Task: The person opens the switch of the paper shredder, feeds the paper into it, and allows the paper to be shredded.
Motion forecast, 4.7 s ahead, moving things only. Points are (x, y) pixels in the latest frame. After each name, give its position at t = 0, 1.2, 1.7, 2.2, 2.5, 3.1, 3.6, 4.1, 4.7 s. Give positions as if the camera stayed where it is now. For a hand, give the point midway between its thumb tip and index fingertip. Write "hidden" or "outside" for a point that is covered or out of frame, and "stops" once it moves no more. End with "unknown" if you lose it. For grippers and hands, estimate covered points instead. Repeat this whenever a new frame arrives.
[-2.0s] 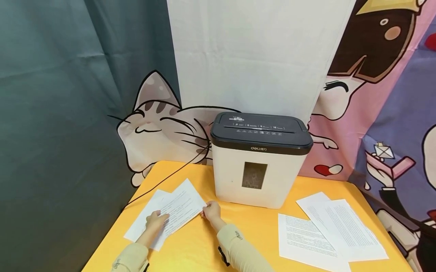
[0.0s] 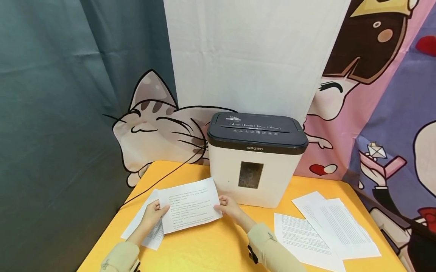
white printed paper sheet: (191, 205) (218, 207) (229, 210) (237, 211) (239, 209) (244, 199) (247, 183) (250, 167) (249, 153)
left hand: (167, 205) (194, 202) (203, 206) (210, 206) (212, 205) (210, 197) (211, 180) (211, 163) (210, 146)
right hand: (214, 206) (240, 209) (252, 213) (262, 214) (264, 209) (270, 202) (277, 188) (283, 176) (284, 163)

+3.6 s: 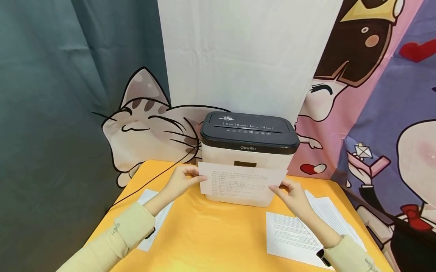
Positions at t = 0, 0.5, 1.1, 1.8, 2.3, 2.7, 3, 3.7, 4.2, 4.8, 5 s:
white printed paper sheet: (240, 182) (243, 167) (243, 152) (253, 124) (258, 108) (254, 106) (254, 106) (253, 108) (252, 110) (250, 113) (250, 114)
left hand: (204, 180) (205, 162) (204, 145) (216, 115) (219, 101) (219, 97) (220, 98) (221, 99) (220, 103) (219, 108) (218, 110)
right hand: (269, 187) (276, 175) (277, 163) (286, 131) (289, 115) (285, 112) (285, 111) (284, 114) (282, 115) (279, 121) (278, 123)

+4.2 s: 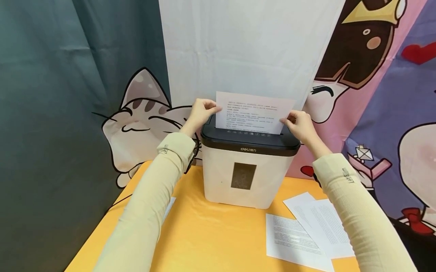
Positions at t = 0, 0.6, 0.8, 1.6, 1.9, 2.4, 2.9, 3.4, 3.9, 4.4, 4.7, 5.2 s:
white printed paper sheet: (253, 114) (251, 117) (251, 118) (250, 120) (250, 121) (250, 120) (249, 124) (247, 129) hidden hidden hidden hidden
left hand: (221, 107) (220, 113) (219, 114) (218, 118) (218, 119) (218, 117) (218, 120) (220, 120) (219, 120) (206, 124) (196, 131) (188, 149)
right hand: (282, 118) (279, 124) (278, 126) (278, 129) (278, 130) (278, 130) (279, 128) (276, 129) (275, 128) (276, 126) (274, 127) (262, 140)

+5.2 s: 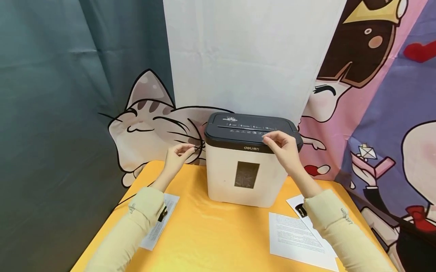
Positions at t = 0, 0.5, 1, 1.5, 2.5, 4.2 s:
white printed paper sheet: (159, 222) (159, 222) (159, 222) (159, 222) (157, 216) (168, 233)
left hand: (193, 148) (188, 167) (179, 185) (160, 201) (140, 217) (155, 225)
right hand: (265, 139) (251, 155) (232, 170) (216, 188) (209, 200) (201, 218)

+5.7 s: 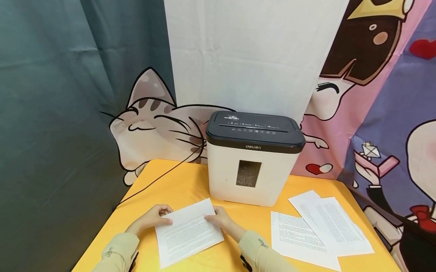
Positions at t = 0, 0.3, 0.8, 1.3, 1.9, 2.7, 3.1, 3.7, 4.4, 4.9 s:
white printed paper sheet: (189, 231) (197, 223) (208, 210) (217, 201) (228, 189) (235, 177) (243, 169) (246, 156) (252, 118) (257, 103)
left hand: (171, 221) (173, 213) (182, 205) (196, 199) (213, 188) (217, 175) (216, 165) (216, 150) (220, 108) (224, 98)
right hand: (203, 217) (213, 211) (226, 202) (236, 194) (248, 184) (260, 175) (270, 166) (279, 158) (287, 118) (289, 104)

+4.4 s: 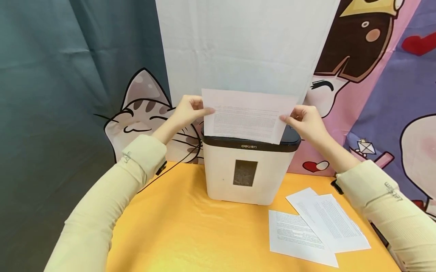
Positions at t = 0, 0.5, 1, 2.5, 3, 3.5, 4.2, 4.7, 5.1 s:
white printed paper sheet: (247, 117) (251, 102) (250, 107) (250, 116) (250, 118) (249, 121) (249, 128) hidden hidden
left hand: (214, 108) (218, 98) (222, 100) (222, 117) (222, 118) stops
right hand: (281, 117) (283, 103) (281, 105) (278, 120) (278, 122) (280, 126) (275, 124) (279, 122) (283, 123)

